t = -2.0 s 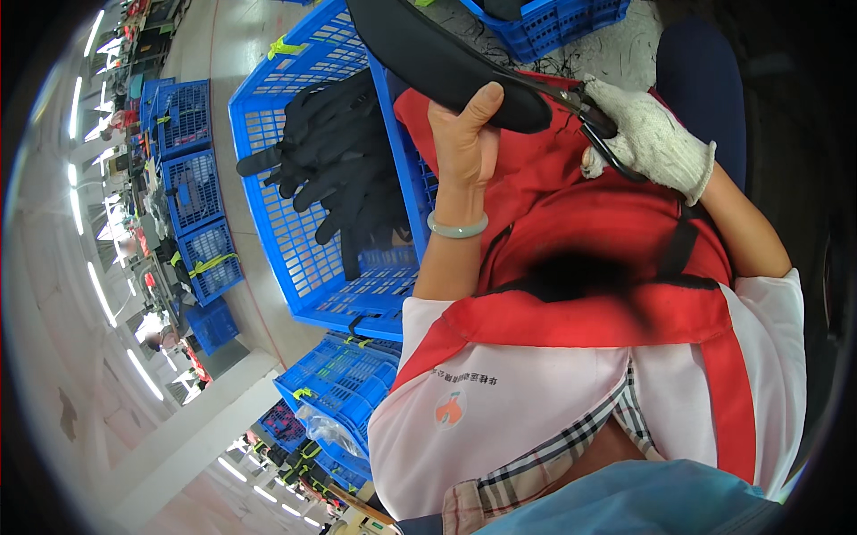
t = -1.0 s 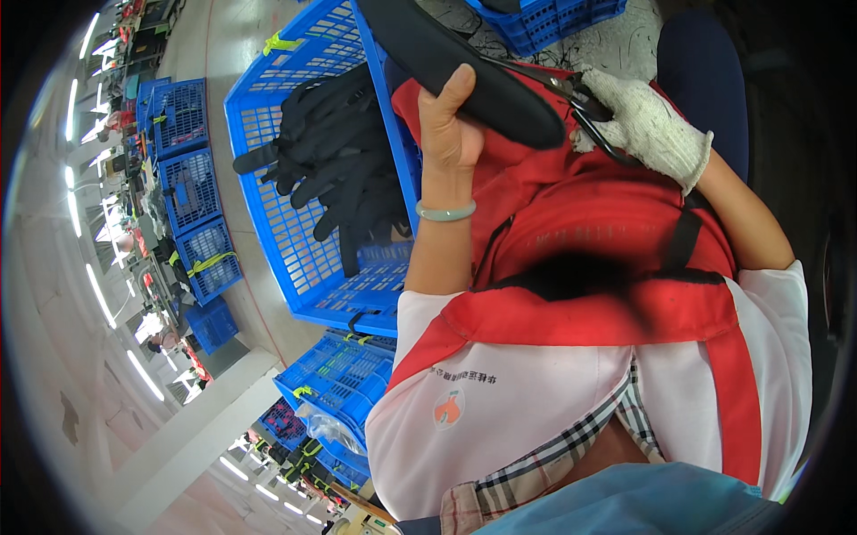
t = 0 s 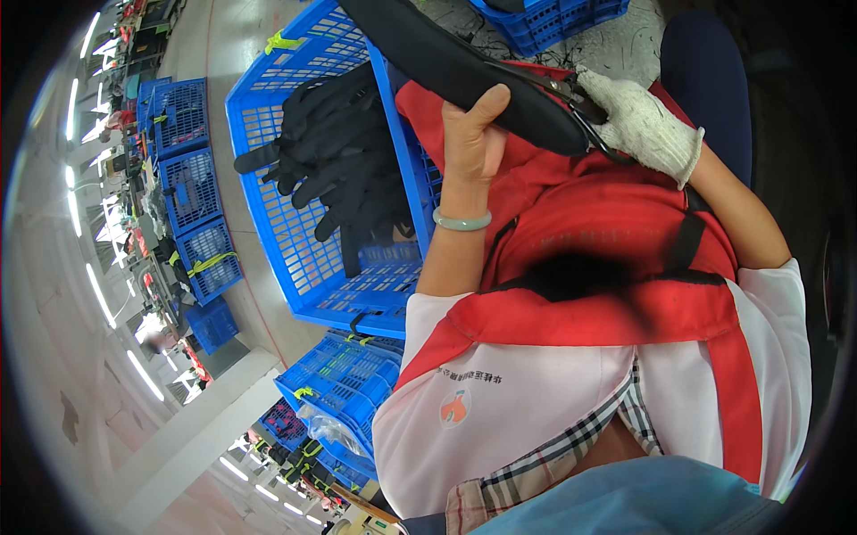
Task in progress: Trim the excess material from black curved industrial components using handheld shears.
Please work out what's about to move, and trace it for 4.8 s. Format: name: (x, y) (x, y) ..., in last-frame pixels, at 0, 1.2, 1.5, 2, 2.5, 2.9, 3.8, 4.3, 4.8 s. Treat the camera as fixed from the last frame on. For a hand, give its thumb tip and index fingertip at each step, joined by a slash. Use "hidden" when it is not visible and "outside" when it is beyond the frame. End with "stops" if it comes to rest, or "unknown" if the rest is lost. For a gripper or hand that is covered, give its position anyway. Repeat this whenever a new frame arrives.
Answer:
black-handled metal shears: (565, 94) (568, 93) (572, 93) (568, 86) (567, 83) (566, 88) (568, 84) (580, 77) (574, 56)
black curved padded strap: (439, 59) (444, 59) (452, 60) (448, 52) (456, 58) (459, 60) (476, 68) (493, 78) (485, 98)
left hand: (501, 90)/(482, 60) (501, 86)/(477, 53) (507, 84)/(484, 52) (499, 74)/(482, 48) (493, 72)/(478, 47) (498, 75)/(480, 49) (523, 85)/(506, 56) (526, 95)/(524, 83) (451, 80)/(441, 53)
right hand: (578, 132)/(576, 84) (578, 137)/(582, 87) (582, 119)/(582, 89) (580, 110)/(579, 71) (587, 109)/(584, 77) (582, 120)/(579, 78) (576, 107)/(576, 76) (586, 127)/(575, 108) (578, 80)/(570, 48)

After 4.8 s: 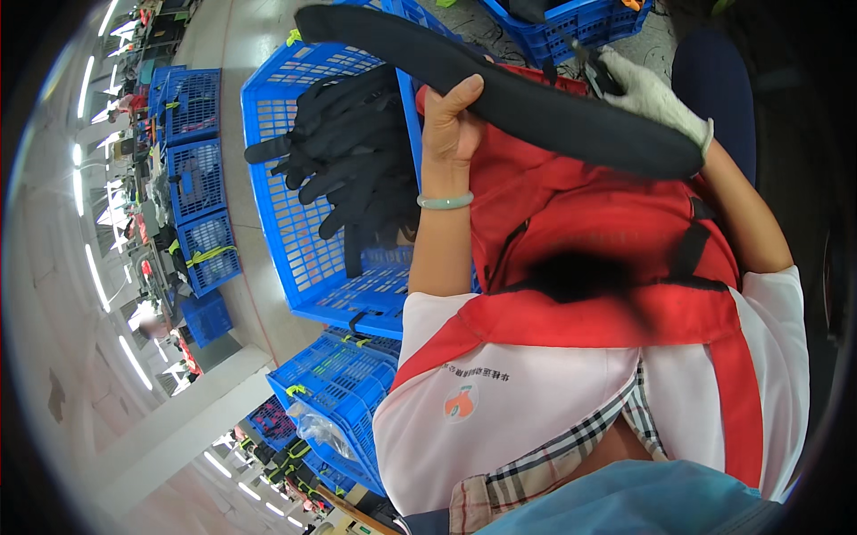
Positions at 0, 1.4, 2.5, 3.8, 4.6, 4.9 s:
black-handled metal shears: (591, 67) (574, 85) (574, 87) (570, 81) stops
black curved padded strap: (506, 99) (524, 100) (539, 103) (542, 115) (549, 109) (541, 111)
left hand: (475, 79)/(467, 52) (500, 79)/(491, 59) (519, 88)/(501, 60) (498, 72)/(482, 54) (511, 79)/(499, 56) (462, 63)/(459, 49)
right hand: (594, 90)/(587, 60) (593, 88)/(582, 91) (591, 118)/(574, 75) (598, 120)/(589, 74) (576, 98)/(576, 67) (571, 103)/(574, 81)

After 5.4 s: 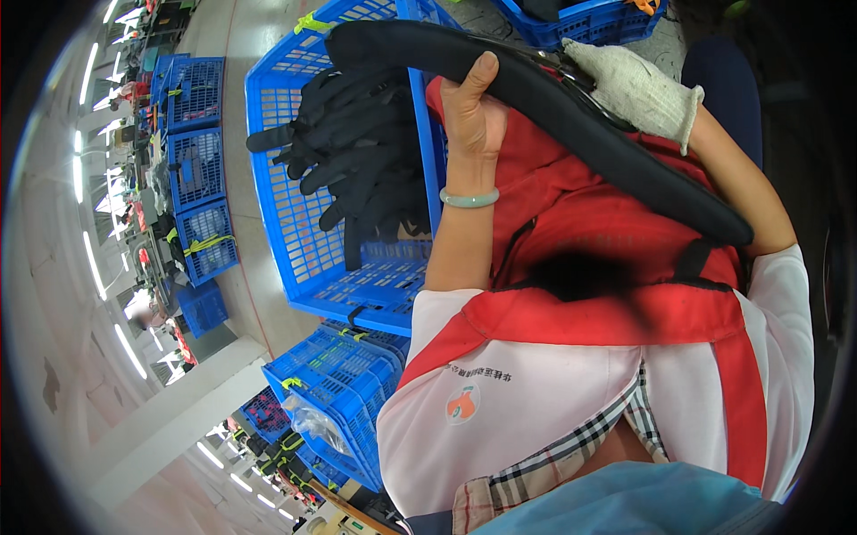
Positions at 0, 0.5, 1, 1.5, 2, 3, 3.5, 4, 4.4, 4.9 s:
black-handled metal shears: (562, 67) (549, 59) (532, 63) (506, 75) (521, 73) outside (610, 31) (579, 52) (558, 49) (584, 31)
black curved padded strap: (556, 110) (551, 114) (553, 120) (551, 145) (571, 147) outside hidden hidden hidden hidden
black curved padded strap: hidden hidden hidden hidden hidden hidden hidden hidden (412, 152) (430, 75)
left hand: (492, 59)/(474, 37) (468, 51)/(458, 35) (461, 63)/(455, 48) (448, 94)/(446, 74) (465, 88)/(465, 70) (577, 0)/outside (425, 45)/(422, 35) (442, 185)/(446, 189) (404, 155)/(410, 155) (518, 101)/(504, 80)
right hand: (573, 87)/(562, 52) (565, 78)/(556, 43) (550, 81)/(546, 66) (525, 96)/(524, 80) (533, 88)/(538, 79) outside (597, 44)/(599, 47) (574, 71)/(581, 71) (554, 65)/(555, 61) (569, 61)/(559, 51)

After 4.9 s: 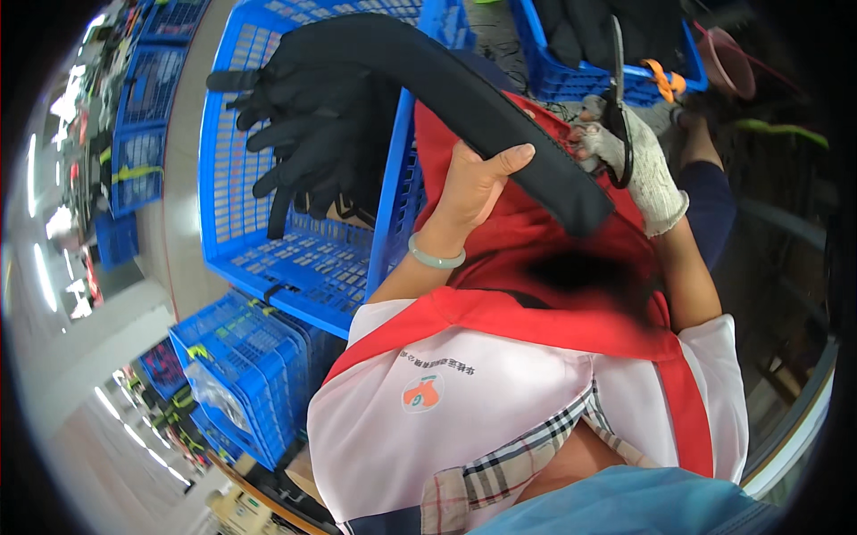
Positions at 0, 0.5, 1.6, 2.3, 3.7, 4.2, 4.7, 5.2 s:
black-handled metal shears: (616, 107) (585, 180) (575, 149) (595, 135) (631, 107) (717, 90) (628, 109) (595, 159)
black curved padded strap: (449, 86) (498, 86) (506, 73) (528, 48) (551, 45) (563, 169) (493, 220) (493, 213)
left hand: (526, 151)/(519, 122) (503, 84)/(498, 64) (538, 89)/(524, 64) (551, 64)/(534, 35) (595, 81)/(587, 48) (575, 206)/(571, 173) (559, 144)/(558, 126) (544, 114)/(551, 105)
right hand: (587, 128)/(580, 111) (570, 213)/(586, 182) (558, 189)/(587, 133) (578, 165)/(601, 132) (601, 136)/(615, 109) (663, 83)/(659, 50) (619, 125)/(623, 115) (575, 204)/(610, 178)

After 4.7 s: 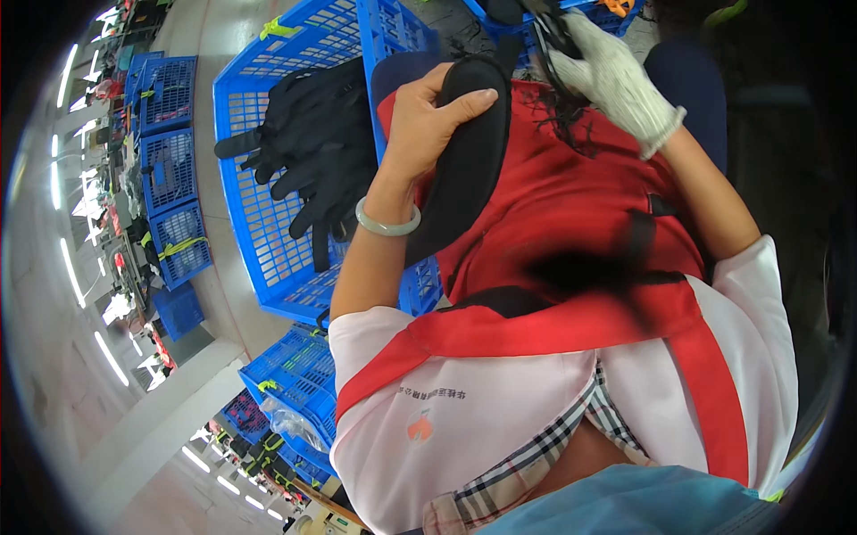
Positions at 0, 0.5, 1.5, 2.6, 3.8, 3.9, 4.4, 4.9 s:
black-handled metal shears: (549, 33) (544, 96) (561, 93) (601, 97) (631, 80) (635, 76) (630, 58) (595, 49)
black curved padded strap: (462, 190) (449, 182) (485, 170) (501, 186) (521, 188) (524, 188) (531, 195) (496, 180)
left hand: (490, 96)/(488, 81) (453, 76)/(460, 65) (481, 58)/(486, 51) (520, 76)/(523, 68) (553, 97)/(562, 84) (556, 99)/(566, 83) (580, 114)/(586, 94) (490, 58)/(501, 46)
right hand: (546, 53)/(549, 42) (544, 148)/(568, 108) (550, 136)/(575, 108) (599, 125)/(612, 92) (633, 133)/(634, 74) (643, 134)/(638, 67) (670, 82)/(658, 51) (599, 96)/(598, 49)

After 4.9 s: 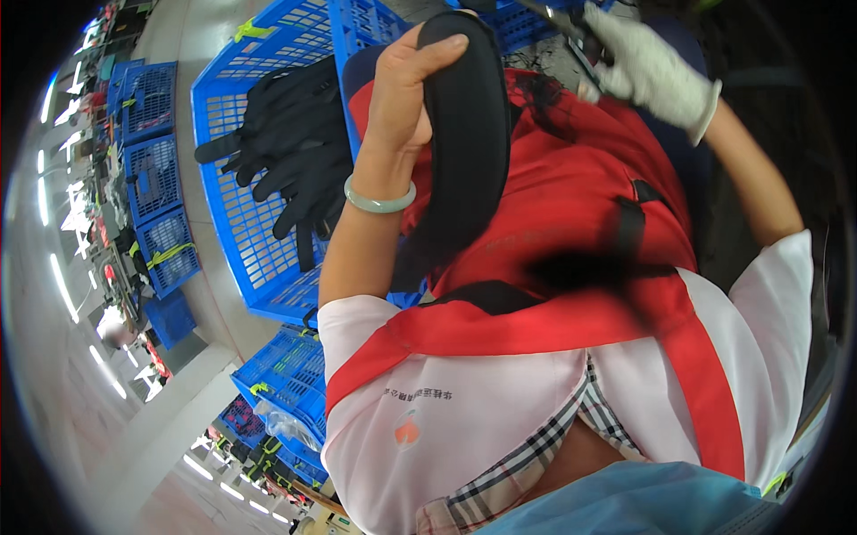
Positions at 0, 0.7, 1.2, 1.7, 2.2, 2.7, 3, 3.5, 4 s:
black-handled metal shears: (569, 29) (537, 22) (546, 25) (530, 62) (534, 97) (544, 102) (539, 106) (529, 111) (522, 107)
black curved padded strap: (469, 167) (481, 156) (363, 46) (328, 66) (342, 60) (340, 66) (346, 70) (380, 70) (386, 76)
left hand: (457, 43)/(469, 29) (473, 6)/outside (472, 60)/(464, 31) (407, 57)/(384, 35) (437, 69)/(404, 39) (451, 94)/(421, 55) (460, 107)/(437, 72) (448, 97)/(431, 71) (426, 92)/(416, 70)
right hand: (576, 77)/(573, 29) (508, 33)/(495, 34) (497, 64)/(487, 48) (519, 116)/(539, 72) (530, 154)/(550, 102) (538, 141)/(557, 120) (534, 157)/(550, 122) (531, 164)/(537, 99) (521, 145)/(542, 120)

